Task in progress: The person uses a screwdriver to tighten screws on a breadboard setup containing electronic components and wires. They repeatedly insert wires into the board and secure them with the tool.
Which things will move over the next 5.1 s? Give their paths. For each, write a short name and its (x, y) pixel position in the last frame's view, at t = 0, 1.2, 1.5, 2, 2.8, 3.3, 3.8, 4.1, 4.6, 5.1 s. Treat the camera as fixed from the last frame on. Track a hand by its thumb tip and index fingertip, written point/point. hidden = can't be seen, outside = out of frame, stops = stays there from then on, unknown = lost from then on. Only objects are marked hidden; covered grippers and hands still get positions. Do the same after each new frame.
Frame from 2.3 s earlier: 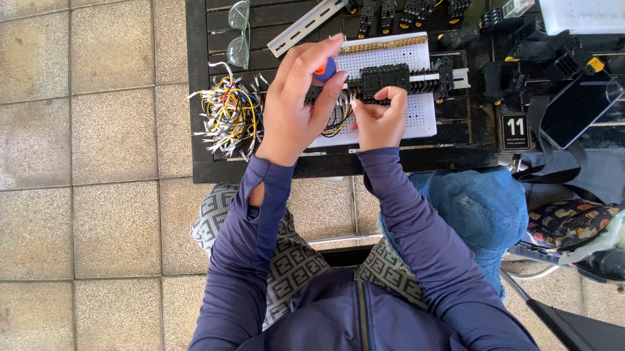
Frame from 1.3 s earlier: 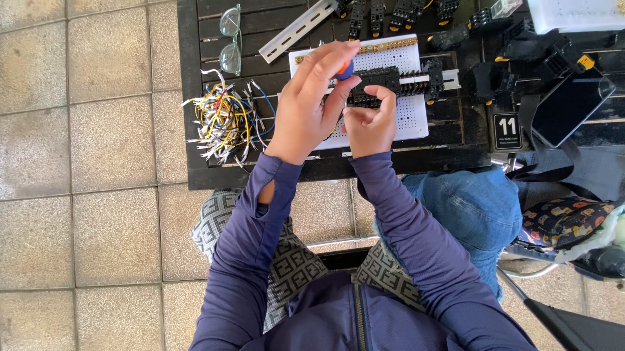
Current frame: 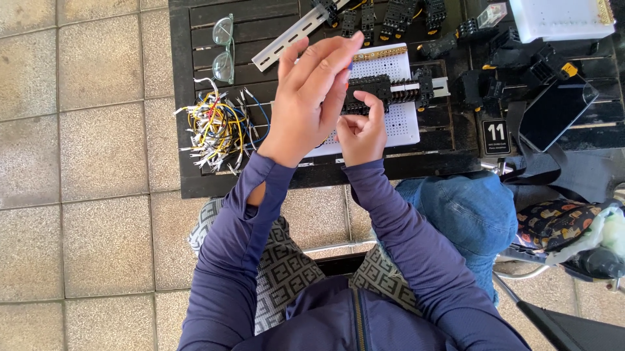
blue and orange screwdriver: (347, 76) (341, 64) (345, 71) (358, 77) (160, 69) outside outside outside outside outside
left hand: (341, 68)/(356, 41) (334, 72)/(352, 35) (356, 67)/(361, 42) (367, 71)/(371, 48) (146, 92)/(107, 81) outside outside outside outside outside
right hand: (344, 121)/(354, 97) (343, 121)/(353, 99) (342, 122)/(353, 99) (320, 144)/(329, 123) (299, 154)/(293, 142) (258, 164)/(252, 169) (252, 149)/(254, 148) (253, 147)/(250, 153) (205, 142)/(210, 139) (250, 116)/(250, 114)

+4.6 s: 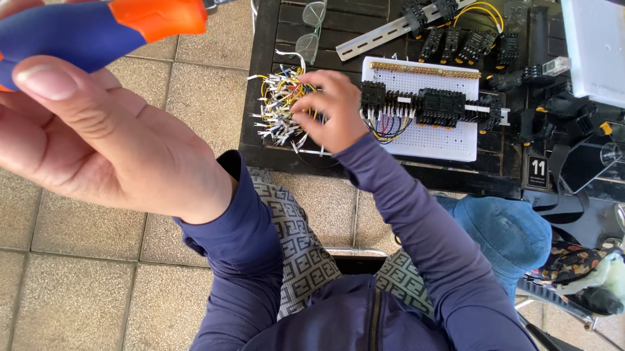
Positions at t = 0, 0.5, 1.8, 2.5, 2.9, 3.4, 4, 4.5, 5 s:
blue and orange screwdriver: (112, 27) (156, 21) (160, 17) (488, 42) (512, 62) (500, 67) (500, 66) (498, 64) (492, 61)
black jumper wire with white ends: hidden (344, 83) (390, 62) (434, 147) (444, 157) (444, 153) stops
left hand: (43, 84)/outside (82, 64)/(7, 36) (89, 58)/outside (467, 46)/(471, 11) (506, 61)/(519, 38) (495, 64)/(509, 41) (492, 63)/(509, 42) (491, 64)/(506, 40) (488, 59)/(501, 38)
right hand: (292, 111)/(298, 110) (345, 97)/(346, 95) (398, 76)/(391, 70) (435, 147)/(438, 155) (423, 141)/(426, 132) (424, 126)/(426, 142) stops

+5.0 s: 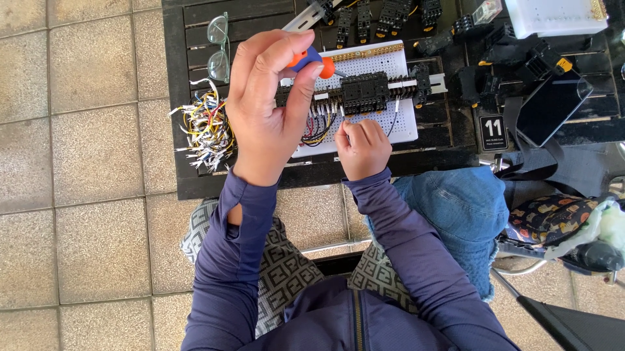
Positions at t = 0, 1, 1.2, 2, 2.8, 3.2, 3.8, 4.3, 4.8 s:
blue and orange screwdriver: (314, 64) (312, 63) (313, 63) (315, 67) (332, 69) (340, 72) (343, 67) (350, 68) (346, 75)
left hand: (311, 62)/(309, 39) (307, 63)/(303, 37) (308, 62)/(305, 37) (316, 66)/(308, 36) (334, 67)/(331, 42) (343, 67)/(348, 47) (333, 63)/(353, 37) (353, 72)/(364, 41) (370, 80)/(358, 49)

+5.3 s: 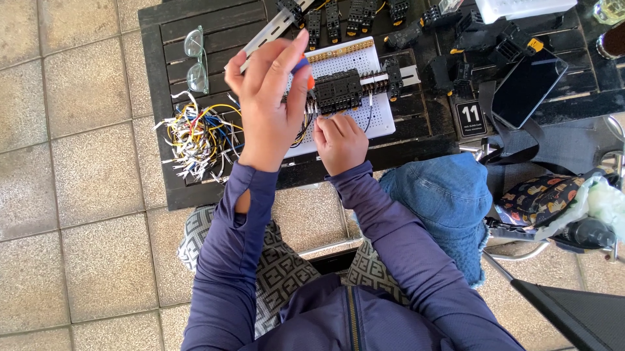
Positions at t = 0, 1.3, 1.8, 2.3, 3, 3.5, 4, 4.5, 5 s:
blue and orange screwdriver: (304, 72) (304, 68) (308, 71) (303, 71) (333, 82) (349, 89) (353, 79) stops
left hand: (303, 64)/(305, 38) (300, 72)/(295, 29) (303, 74)/(313, 37) (303, 74)/(303, 31) (345, 85)/(339, 55) (353, 92)/(358, 65) (351, 85)/(358, 46) (352, 85)/(360, 47) (356, 86)/(363, 48)
right hand: (318, 117)/(321, 127) (318, 118)/(321, 125) (319, 118)/(320, 125) (314, 122)/(322, 124) (377, 123)/(382, 127) (365, 113)/(363, 109) (364, 115)/(360, 114) stops

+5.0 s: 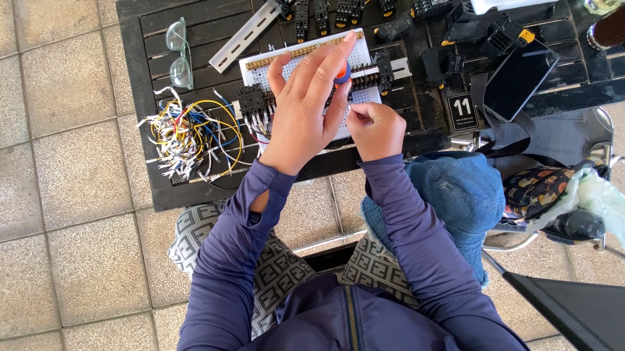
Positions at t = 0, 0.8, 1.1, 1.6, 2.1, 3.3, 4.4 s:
blue and orange screwdriver: (343, 74) (343, 79) (348, 78) (359, 71) hidden hidden (62, 91)
black jumper wire with white ends: (346, 143) (345, 144) (343, 141) (343, 141) (343, 140) (339, 139) (355, 129)
left hand: (344, 80)/(350, 40) (354, 85)/(350, 46) (333, 80)/(362, 42) (388, 61)/(360, 47) (365, 54)/(351, 21) (376, 80)/(377, 10) (51, 117)/(63, 102)
right hand: (354, 114)/(350, 111) (351, 107)/(350, 108) (354, 110)/(354, 97) (353, 108)/(359, 91) (348, 108)/(355, 93) (350, 109)/(361, 109) (282, 154)/(285, 147)

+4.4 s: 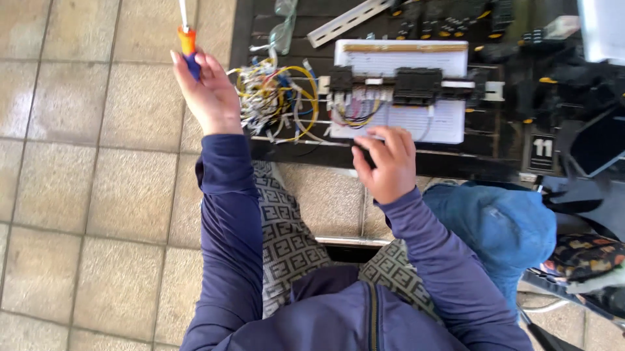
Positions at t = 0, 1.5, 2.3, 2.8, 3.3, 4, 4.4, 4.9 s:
blue and orange screwdriver: (187, 41) (184, 54) (195, 53) (202, 51) (200, 52) (210, 52) (279, 68) (385, 68)
tangled bundle of jumper wires: (270, 98) (256, 102) (273, 87) (274, 92) (254, 99) (282, 93) stops
yellow jumper wire with white ends: hidden hidden hidden hidden hidden (299, 95) (393, 137) (391, 129)
left hand: (173, 60)/(183, 50) (165, 69)/(175, 65) (176, 67)/(185, 65) (180, 63)/(189, 62) (177, 63)/(187, 65) (187, 63)/(193, 63) (263, 67)/(249, 57) (388, 76)/(386, 42)
right hand: (355, 145)/(359, 140) (259, 138)/(247, 103) (292, 93)/(298, 80) (305, 93)/(291, 68) (264, 94)/(256, 95) (298, 98)/(304, 98) (396, 136)/(396, 137) (388, 122)/(395, 128)

